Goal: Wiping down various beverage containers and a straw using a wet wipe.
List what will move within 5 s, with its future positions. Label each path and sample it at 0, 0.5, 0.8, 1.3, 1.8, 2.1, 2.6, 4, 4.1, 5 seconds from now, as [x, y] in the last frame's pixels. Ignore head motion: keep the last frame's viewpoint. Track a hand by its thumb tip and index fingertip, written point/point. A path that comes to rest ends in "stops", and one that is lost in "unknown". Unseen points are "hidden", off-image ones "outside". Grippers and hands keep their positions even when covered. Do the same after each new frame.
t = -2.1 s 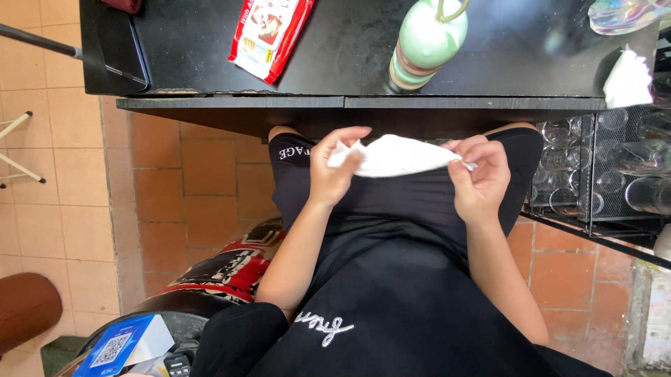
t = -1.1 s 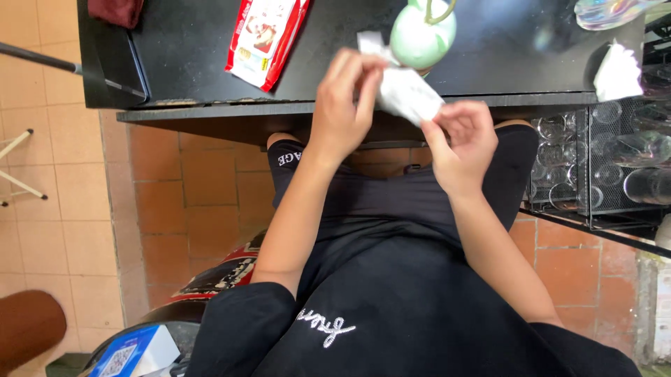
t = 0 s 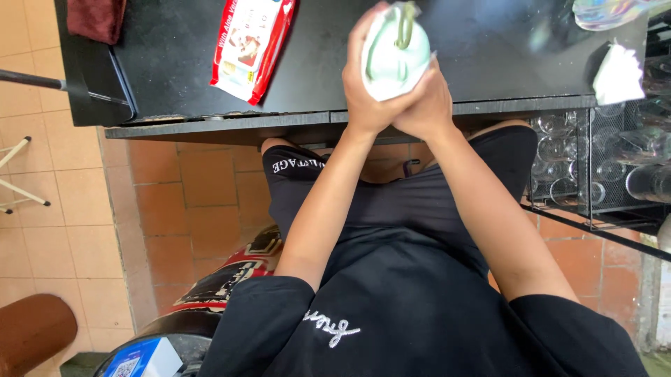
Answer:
white wet wipe: [386, 90] [383, 65] [374, 62] [381, 73] [382, 82] [378, 85] [394, 85] [375, 151] [376, 153] [512, 68]
mint green bear-lid stacked container: [398, 58] [387, 49] [381, 47] [387, 49] [394, 52] [379, 62] [403, 60] [386, 74] stops
left hand: [425, 70]/[369, 12] [415, 57]/[378, 16] [408, 67]/[392, 29] [420, 61]/[396, 27] [423, 73]/[392, 23] [405, 91]/[398, 42] [425, 75]/[388, 27] [374, 165]/[388, 127] [378, 164]/[388, 128] [403, 112]/[343, 41]
right hand: [384, 97]/[397, 49] [391, 89]/[420, 42] [386, 94]/[411, 42] [385, 90]/[414, 47] [387, 93]/[410, 52] [383, 111]/[403, 51] [385, 97]/[394, 59] [421, 97]/[440, 54] [424, 120]/[434, 77] [464, 48]/[491, 15]

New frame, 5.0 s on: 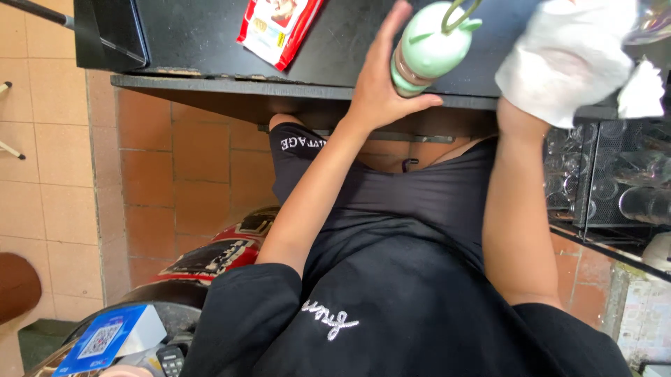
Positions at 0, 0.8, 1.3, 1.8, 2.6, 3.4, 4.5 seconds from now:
white wet wipe: [566, 61] [496, 40] [501, 42] [423, 37] hidden [421, 130] [462, 151]
mint green bear-lid stacked container: [428, 50] [430, 49] [433, 44] [435, 49] [437, 58] [363, 87] [371, 115]
left hand: [442, 96]/[399, 10] [442, 83]/[418, 18] [439, 79]/[413, 15] [424, 60]/[408, 26] [438, 90]/[419, 29] [353, 97]/[382, 76] [383, 151]/[367, 88]
right hand: [518, 35]/[557, 2] [468, 39]/[468, 25] [461, 59]/[464, 34] [386, 83]/[395, 43] [466, 94]/[451, 46] [385, 185]/[402, 138] [414, 193]/[431, 147]

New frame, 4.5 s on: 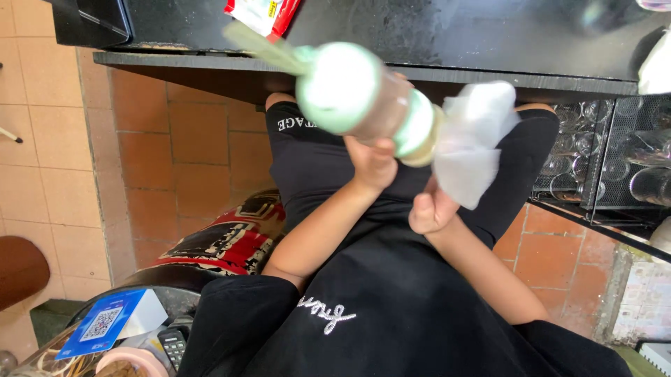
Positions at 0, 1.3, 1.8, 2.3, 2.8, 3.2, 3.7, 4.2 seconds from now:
white wet wipe: [472, 141] [439, 105] [466, 160] [441, 99] [421, 155] [430, 165] [433, 139] [443, 115]
mint green bear-lid stacked container: [372, 105] [441, 142] [439, 126] [386, 106] [380, 124] [428, 104] [389, 134] [386, 141]
left hand: [385, 145]/[368, 74] [444, 163]/[431, 104] [438, 165]/[422, 90] [383, 150]/[377, 83] [351, 143]/[379, 82] [385, 123]/[375, 43] [369, 151]/[382, 79] [353, 181]/[320, 90]
right hand: [419, 188]/[437, 137] [444, 128]/[462, 110] [490, 113]/[467, 110] [394, 155]/[423, 90] [430, 151]/[395, 131] [411, 181]/[413, 119] [415, 161]/[412, 117] [485, 136]/[432, 97]

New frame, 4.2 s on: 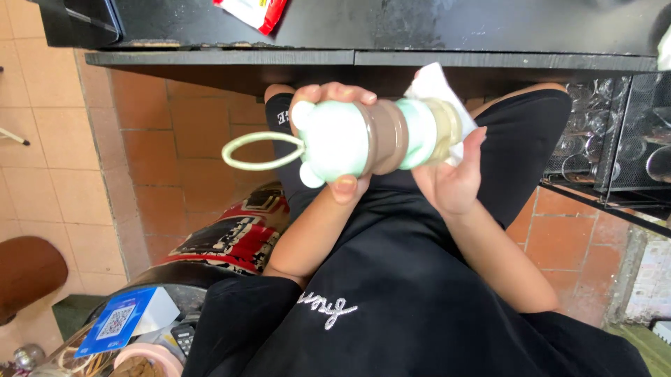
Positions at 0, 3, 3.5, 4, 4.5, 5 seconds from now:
white wet wipe: [442, 105] [538, 27] [524, 29] [513, 30] [530, 22] [500, 35]
right hand: [487, 127]/[431, 85] [538, 40]/[548, 31] [529, 36]/[553, 13] [511, 49]/[521, 48] [524, 45]/[536, 36] [498, 52]/[509, 51]

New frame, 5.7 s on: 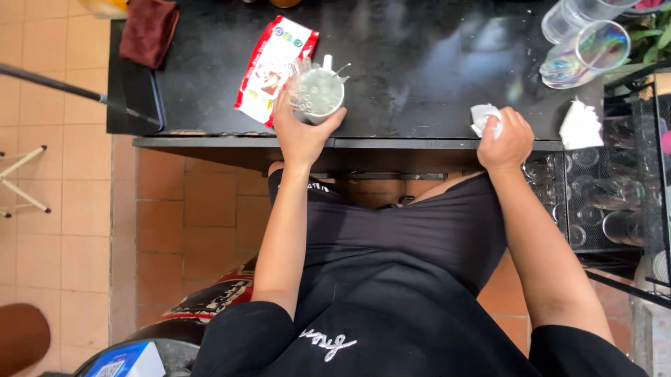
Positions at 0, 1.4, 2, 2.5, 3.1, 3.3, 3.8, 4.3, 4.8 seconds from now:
white wet wipe: [485, 119] [500, 114] [498, 119] [407, 173] [419, 189] [414, 185] [451, 161] [389, 178] [407, 176]
white mug of clear straws: [320, 96] [301, 100] stops
single clear straw: hidden hidden [228, 123] [387, 163] [425, 176] [424, 177] [419, 184] [401, 174] [412, 177]
left hand: [345, 111]/[312, 81] [274, 91]/[265, 89] [179, 178]/[177, 171] [345, 194]/[344, 195] [379, 207]/[369, 205] [392, 209]/[385, 203] [391, 206]/[395, 214] [375, 194]/[384, 193] [380, 194]/[383, 191]
right hand: [491, 116]/[495, 121] [510, 111]/[497, 107] [509, 125]/[501, 114] [409, 177]/[404, 164] [452, 197]/[414, 170] [411, 186]/[403, 184] [451, 158]/[439, 161] [393, 180]/[382, 183] [413, 174]/[402, 175]

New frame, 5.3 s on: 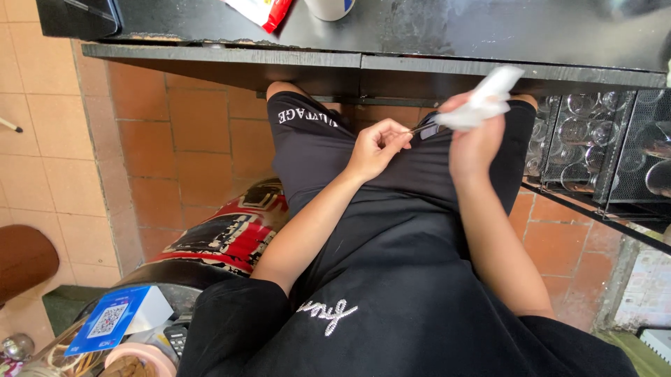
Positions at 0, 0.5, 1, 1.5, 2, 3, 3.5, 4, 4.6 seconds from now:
white wet wipe: [482, 102] [435, 116] [445, 122] [481, 112] [478, 103] [417, 119] [399, 141] [394, 146] [398, 131]
single clear straw: [446, 120] [451, 111] [453, 122] [436, 120] [441, 122] [436, 104] [383, 123] [385, 125] [396, 123]
left hand: [408, 138]/[410, 138] [405, 139]/[405, 141] [400, 129]/[405, 142] [395, 127]/[401, 133] [405, 136]/[410, 138] [411, 145]/[411, 135] [368, 115]/[378, 98] [363, 111]/[367, 100] [386, 116]/[390, 109]
right hand: [478, 101]/[456, 103] [436, 116]/[422, 118] [451, 119]/[442, 115] [491, 108]/[475, 103] [480, 99]/[469, 95] [420, 124]/[410, 116] [410, 137]/[396, 137] [400, 141]/[391, 135] [401, 130]/[404, 128]

